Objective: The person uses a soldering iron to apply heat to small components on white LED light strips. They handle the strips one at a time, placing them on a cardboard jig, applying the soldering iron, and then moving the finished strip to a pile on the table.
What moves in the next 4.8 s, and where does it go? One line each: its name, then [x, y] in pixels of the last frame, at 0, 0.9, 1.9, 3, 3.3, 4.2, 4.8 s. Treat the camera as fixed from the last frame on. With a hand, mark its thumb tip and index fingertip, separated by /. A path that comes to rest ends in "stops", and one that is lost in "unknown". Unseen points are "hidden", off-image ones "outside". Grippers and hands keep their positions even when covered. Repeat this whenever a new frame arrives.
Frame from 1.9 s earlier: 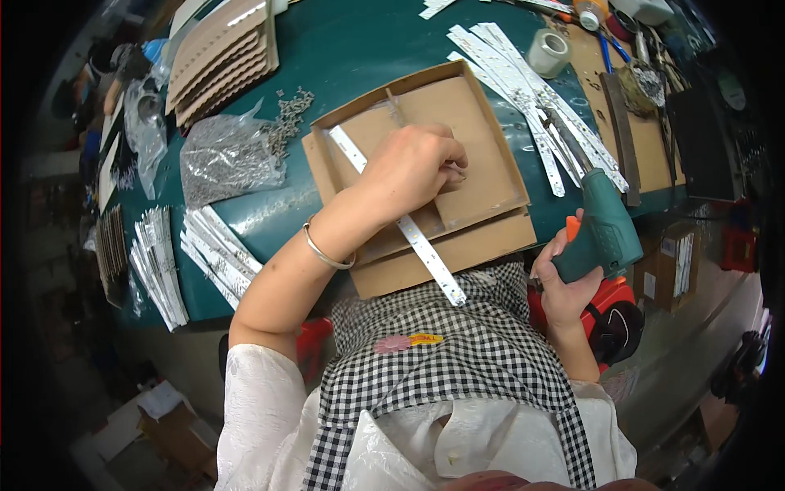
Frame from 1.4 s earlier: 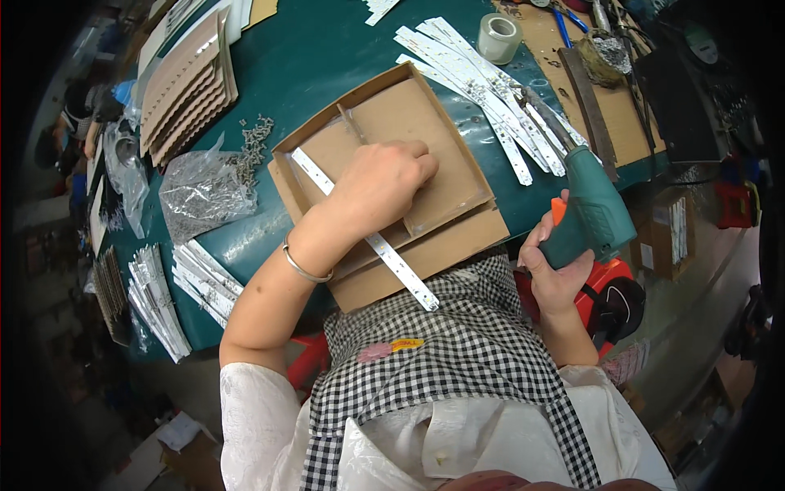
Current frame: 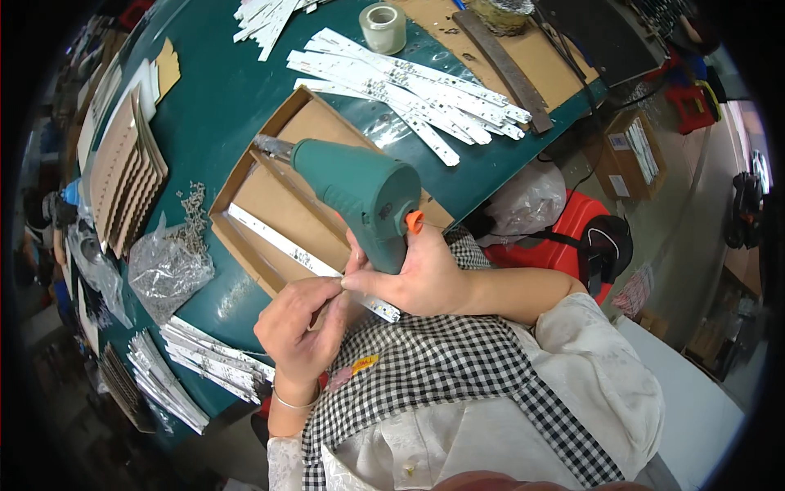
green soldering gun: [350, 184] [419, 187] [420, 199] [427, 201] [433, 196] [433, 197] [432, 229]
white LED strip: [307, 259] [307, 259] [307, 259] [307, 259] [307, 259] [307, 259] [317, 243]
left hand: [342, 294]/[334, 287] [309, 268]/[304, 266] [296, 258]/[290, 258] [303, 254]/[298, 252] [300, 253]/[296, 251] stops
right hand: [347, 279]/[352, 232] [417, 277]/[408, 202] [417, 286]/[406, 218] [434, 282]/[424, 210] [439, 281]/[430, 205] [437, 279]/[428, 207] [431, 273]/[405, 245]

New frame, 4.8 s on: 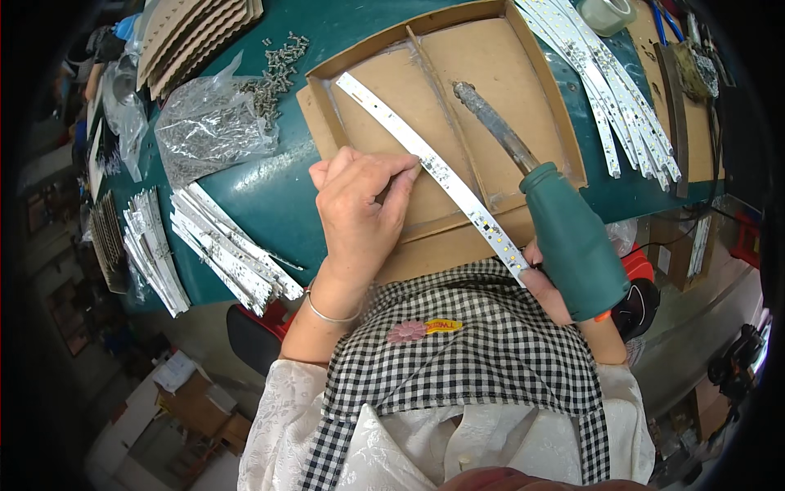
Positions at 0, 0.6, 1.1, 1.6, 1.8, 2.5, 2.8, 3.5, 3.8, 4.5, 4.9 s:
green soldering gun: [558, 221] [568, 201] [557, 201] [553, 197] [551, 198] [610, 197] [587, 202] [599, 208] [598, 207] [601, 202] [601, 201]
right hand: [527, 261]/[529, 224] [526, 263]/[531, 213] [525, 260]/[525, 221] [524, 261]/[526, 218] [522, 260]/[523, 220] [560, 272]/[583, 191] [543, 280]/[564, 199] [574, 284]/[582, 216] [574, 281]/[579, 215] stops

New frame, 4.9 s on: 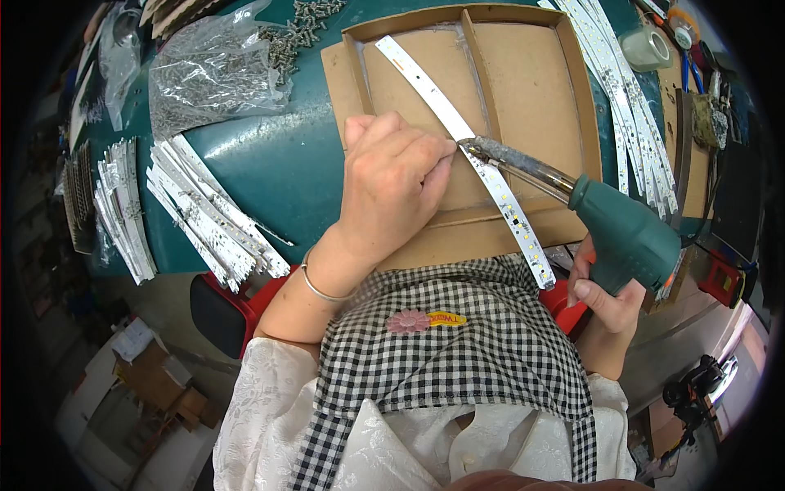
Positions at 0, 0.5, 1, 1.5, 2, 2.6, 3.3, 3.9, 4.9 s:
green soldering gun: [611, 218] [610, 220] [608, 223] [628, 215] [632, 218] [612, 216] [626, 199] [643, 222] [714, 197]
white LED strip: [475, 153] [475, 153] [475, 153] [475, 153] [475, 153] [475, 153] [478, 153] [473, 133] [204, 212]
left hand: [439, 153]/[448, 151] [441, 154]/[448, 151] [441, 153]/[450, 150] [440, 153]/[448, 149] [443, 152]/[450, 149] [443, 149]/[449, 147] [440, 156]/[445, 135] [497, 223]/[497, 213] [209, 227]/[212, 239]
right hand: [577, 285]/[592, 224] [579, 283]/[596, 218] [574, 286]/[596, 218] [588, 288]/[606, 223] [593, 289]/[612, 214] [550, 258]/[563, 225] [550, 243]/[594, 191] [528, 271]/[592, 221] [653, 205]/[685, 181]

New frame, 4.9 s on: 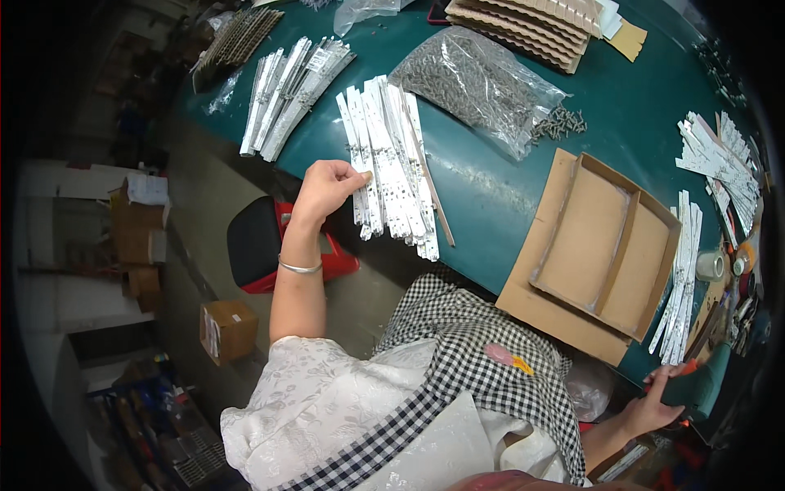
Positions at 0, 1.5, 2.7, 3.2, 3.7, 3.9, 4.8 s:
green soldering gun: [705, 374] [694, 387] [652, 322] [631, 302] [637, 303] [637, 304] [639, 366]
white LED strip: hidden [672, 317] [610, 283] [598, 281] stops
left hand: [367, 174]/[358, 184] [577, 266]/[585, 263] [592, 325]/[597, 314] [586, 294]/[594, 288] [583, 270]/[588, 265] stops
right hand: [665, 367]/[691, 360] [636, 379]/[678, 368] [596, 325]/[617, 325] [583, 322]/[610, 303] [589, 339]/[634, 306] [588, 338]/[634, 306] [609, 398]/[630, 368]

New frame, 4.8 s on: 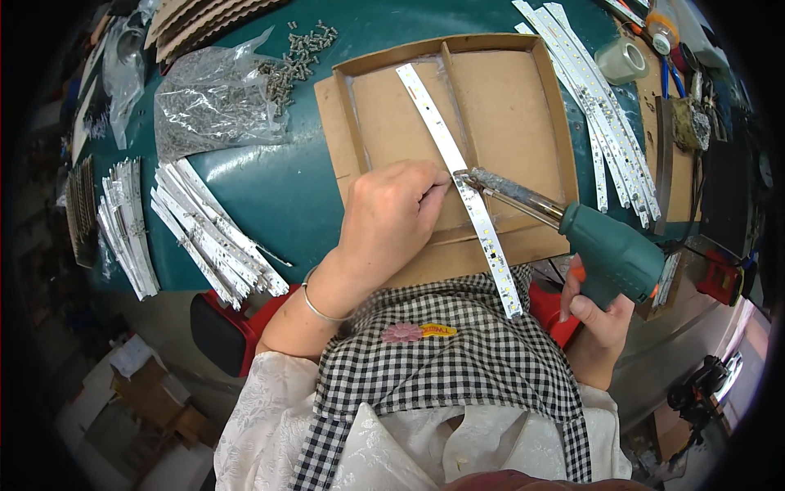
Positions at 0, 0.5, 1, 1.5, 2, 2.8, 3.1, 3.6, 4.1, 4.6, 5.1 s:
green soldering gun: [595, 239] [593, 235] [636, 227] [703, 225] [684, 188] hidden hidden [644, 134] [640, 136] [659, 192] [649, 235]
white LED strip: [466, 188] [466, 188] [466, 188] [465, 190] [459, 174] [263, 179] [240, 232] [198, 251] [193, 231] [202, 223] [202, 223]
white LED strip: hidden hidden hidden hidden hidden hidden hidden hidden [579, 65] [521, 78] [434, 155]
left hand: [439, 183]/[441, 177] [440, 183]/[442, 177] [440, 181]/[440, 179] [436, 181]/[435, 176] [471, 240]/[483, 226] [362, 235]/[354, 226] [275, 264]/[275, 261] [237, 291]/[243, 279] [234, 282]/[236, 261] [435, 291]/[456, 269] [471, 233]/[477, 222]
right hand: [573, 302]/[585, 245] [569, 297]/[581, 241] [608, 297]/[616, 230] [634, 245]/[673, 215] [649, 203]/[664, 209] [548, 102]/[580, 68] [586, 97]/[617, 65] [632, 158]/[662, 140] [634, 167]/[660, 148] [610, 211]/[635, 200] [568, 263]/[613, 228]

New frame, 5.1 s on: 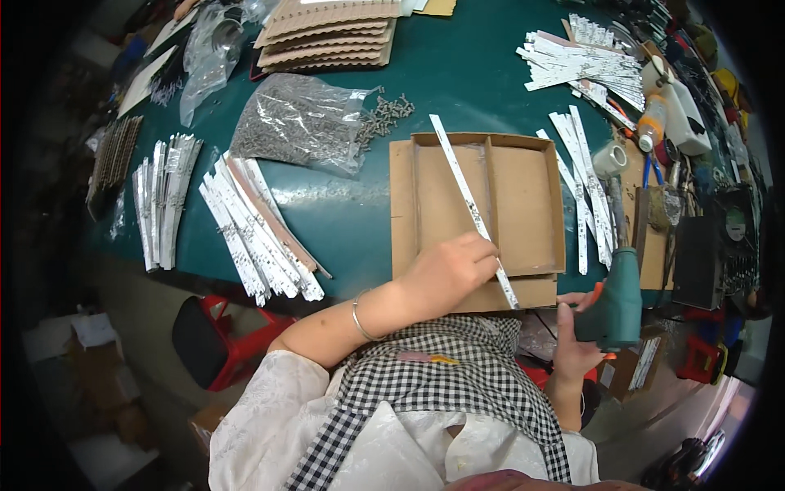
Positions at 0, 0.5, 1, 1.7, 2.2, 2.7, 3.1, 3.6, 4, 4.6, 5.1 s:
green soldering gun: [619, 282] [538, 266] [585, 291] [580, 279] [595, 264] [592, 238] [573, 222] [548, 222] [552, 214] [566, 231] [565, 244]
white LED strip: [473, 211] [468, 217] [490, 243] [478, 239] stops
left hand: [486, 276]/[492, 268] [440, 239]/[458, 232] [411, 113]/[407, 104] [407, 125]/[411, 121] [410, 146]/[413, 144] [475, 240]/[473, 231] [473, 247]/[473, 241] [484, 255]/[486, 251] [480, 270]/[487, 256] [457, 234]/[460, 228] [459, 235]/[461, 228]
right hand: [556, 308]/[592, 278] [500, 300]/[519, 282] [526, 325]/[556, 297] [540, 305]/[561, 275] [556, 290]/[577, 262] [546, 275]/[574, 239] [513, 269]/[545, 224] [494, 269]/[514, 226] [492, 268]/[523, 215] [512, 278]/[542, 228] [511, 292]/[540, 244]

